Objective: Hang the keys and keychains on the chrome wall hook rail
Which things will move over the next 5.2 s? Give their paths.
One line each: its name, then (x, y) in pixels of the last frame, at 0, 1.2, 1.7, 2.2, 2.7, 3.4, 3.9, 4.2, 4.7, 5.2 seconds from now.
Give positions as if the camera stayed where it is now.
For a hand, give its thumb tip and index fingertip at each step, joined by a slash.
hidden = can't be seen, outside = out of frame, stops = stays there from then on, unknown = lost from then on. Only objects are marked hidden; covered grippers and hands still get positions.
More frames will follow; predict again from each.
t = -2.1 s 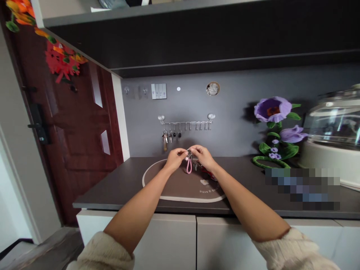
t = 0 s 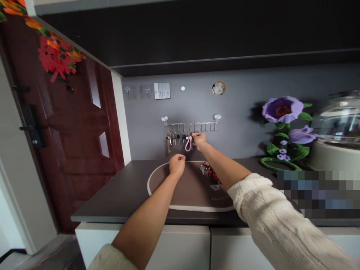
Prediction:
small silver key on ring: hidden (201, 168) (201, 168) (199, 166) (197, 163) (195, 161) (198, 149) (198, 137) stops
left hand: (184, 157)/(186, 157) (189, 158)/(191, 157) (192, 164)/(192, 164) (192, 163)/(193, 162) (194, 160)/(195, 161) stops
right hand: (192, 134)/(191, 135) (201, 162)/(200, 162) (201, 166)/(201, 166) (201, 163)/(200, 165) (198, 160)/(197, 161) (196, 157)/(197, 160) (200, 145)/(200, 146) (200, 133)/(200, 133) (197, 132)/(197, 132) (198, 135)/(198, 135)

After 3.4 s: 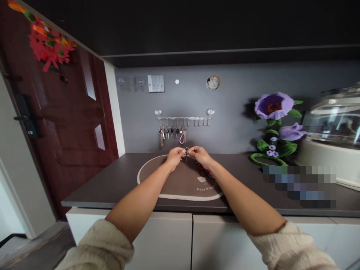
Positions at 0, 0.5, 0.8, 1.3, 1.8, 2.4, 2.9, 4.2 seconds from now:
small silver key on ring: (186, 154) (190, 142) (190, 131) stops
left hand: (186, 150)/(186, 151) (185, 151)/(186, 151) (185, 153)/(186, 153) (184, 152)/(185, 153) (185, 153)/(185, 153) (187, 155)/(187, 156) (196, 162)/(196, 161) (198, 163)/(200, 163)
right hand: (187, 150)/(188, 153) (192, 139)/(192, 140) (193, 127)/(193, 127) (191, 126)/(190, 126) (191, 130)/(191, 129) (192, 133)/(192, 133) (202, 159)/(202, 160) (205, 161)/(206, 163)

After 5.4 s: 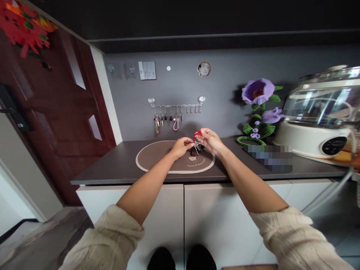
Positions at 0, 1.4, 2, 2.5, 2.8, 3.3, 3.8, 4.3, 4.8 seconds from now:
keys with red strap: (197, 141) (192, 119) (190, 117) (189, 120) stops
left hand: (195, 144)/(194, 143) (182, 133)/(184, 134) (182, 134)/(183, 134) (181, 134)/(183, 135) (181, 135)/(183, 135) (183, 137)/(184, 138) (185, 141)/(186, 141) stops
right hand: (201, 130)/(201, 131) (192, 111)/(188, 112) (190, 108)/(187, 110) unknown

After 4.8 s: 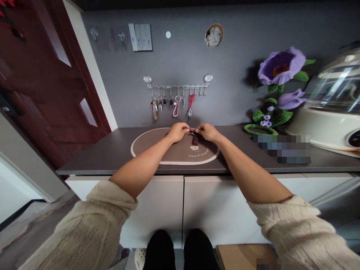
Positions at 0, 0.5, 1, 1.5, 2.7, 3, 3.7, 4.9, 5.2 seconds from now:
keys with brown leather fob: (195, 138) (195, 137) (196, 133) (193, 132) (199, 113) (199, 108) (197, 106) (196, 107) (195, 109)
left hand: (189, 130)/(191, 130) (191, 128)/(193, 128) (194, 124)/(194, 126) (193, 119)/(192, 120) (191, 119)/(191, 121) (191, 120)/(191, 121) (189, 120)/(189, 121) (189, 121)/(189, 122) (189, 123)/(190, 124)
right hand: (196, 131)/(196, 133) (196, 125)/(195, 128) (196, 119)/(197, 123) (195, 121)/(195, 123) (203, 101)/(205, 104) (203, 96)/(204, 97) (199, 94)/(198, 95) (199, 103)/(199, 102) (201, 110)/(200, 109)

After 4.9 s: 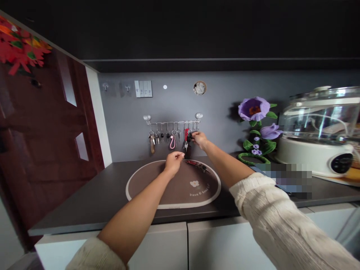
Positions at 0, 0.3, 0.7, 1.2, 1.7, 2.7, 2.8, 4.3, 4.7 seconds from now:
black-headed key bunch: (202, 167) (202, 167) (202, 167) (200, 169) (199, 166) (195, 163) (195, 163) (197, 137) (195, 136)
left hand: (185, 154)/(185, 155) (185, 156)/(186, 157) (189, 163)/(190, 162) (187, 164)/(189, 164) (187, 163)/(189, 163) (192, 158)/(192, 160) (192, 158)/(192, 159) (187, 155)/(188, 157) (187, 154)/(188, 157)
right hand: (192, 136)/(192, 136) (195, 143)/(194, 142) (199, 160)/(198, 160) (198, 165)/(199, 165) (199, 162)/(199, 164) (195, 156)/(195, 157) (195, 156)/(195, 156) (199, 133)/(199, 132) (197, 130)/(197, 129)

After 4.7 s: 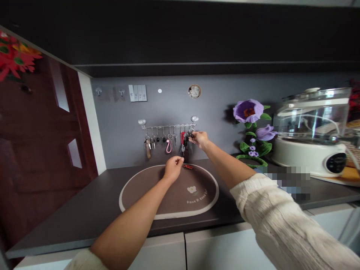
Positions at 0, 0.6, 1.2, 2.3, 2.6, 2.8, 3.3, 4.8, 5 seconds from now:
key with small reddish tag: (188, 167) (188, 167) (188, 167) (182, 166) (182, 166) (182, 166) (184, 165) (198, 138) (198, 138)
left hand: (184, 158)/(185, 161) (182, 158)/(183, 161) (180, 159)/(181, 160) (178, 166)/(179, 163) (179, 165)/(180, 162) (180, 164)/(181, 163) (181, 160)/(183, 161) stops
right hand: (193, 133)/(193, 132) (192, 137)/(192, 137) (193, 147)/(194, 146) (184, 167)/(185, 168) (185, 166)/(185, 167) (184, 164)/(184, 165) (183, 159)/(183, 159) (198, 133)/(197, 134) (197, 132)/(196, 132)

